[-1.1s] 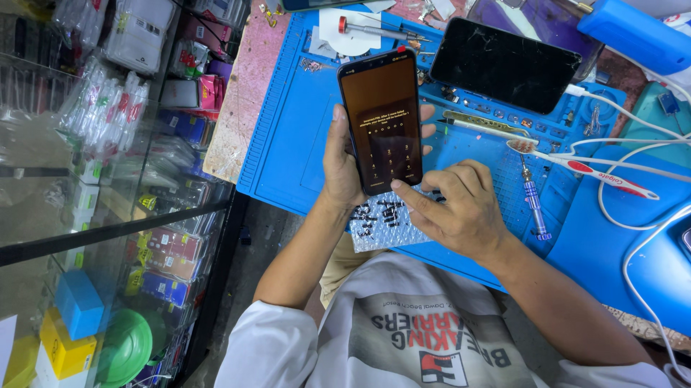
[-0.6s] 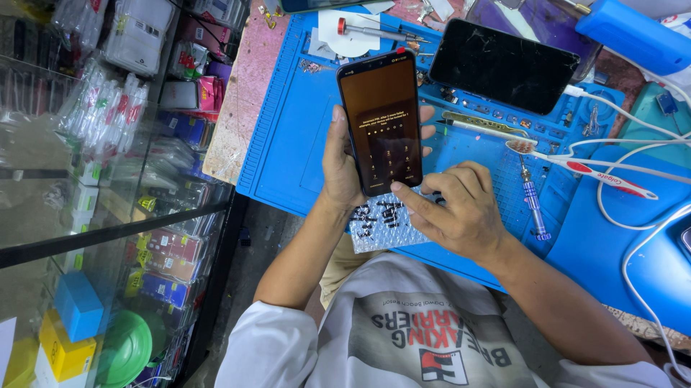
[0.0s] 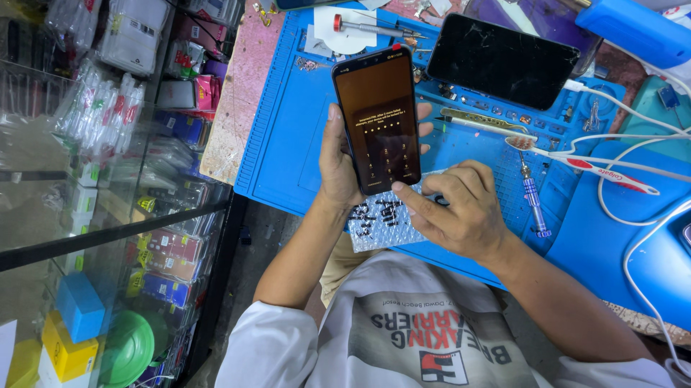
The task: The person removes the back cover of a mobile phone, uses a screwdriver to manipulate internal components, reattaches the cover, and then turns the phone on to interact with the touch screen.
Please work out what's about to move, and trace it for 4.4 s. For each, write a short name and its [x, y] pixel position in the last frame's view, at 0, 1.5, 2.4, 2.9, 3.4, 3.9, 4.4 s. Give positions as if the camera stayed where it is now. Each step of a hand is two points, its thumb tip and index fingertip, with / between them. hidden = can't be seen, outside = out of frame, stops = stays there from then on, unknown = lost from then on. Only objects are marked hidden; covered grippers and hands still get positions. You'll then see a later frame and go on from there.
black smartphone with lit screen: [379, 120] [383, 120] [401, 128] [392, 124] [390, 123] [387, 122] [384, 118]
left hand: [330, 106]/[402, 88] [335, 106]/[408, 90] [352, 111]/[414, 103] [342, 109]/[416, 95] [340, 107]/[415, 94] [339, 106]/[412, 92] [334, 105]/[407, 87]
right hand: [410, 207]/[395, 188] [402, 211]/[384, 192] [379, 213]/[387, 155] [393, 201]/[407, 146] [389, 206]/[400, 153] [384, 214]/[392, 161] [380, 220]/[385, 170]

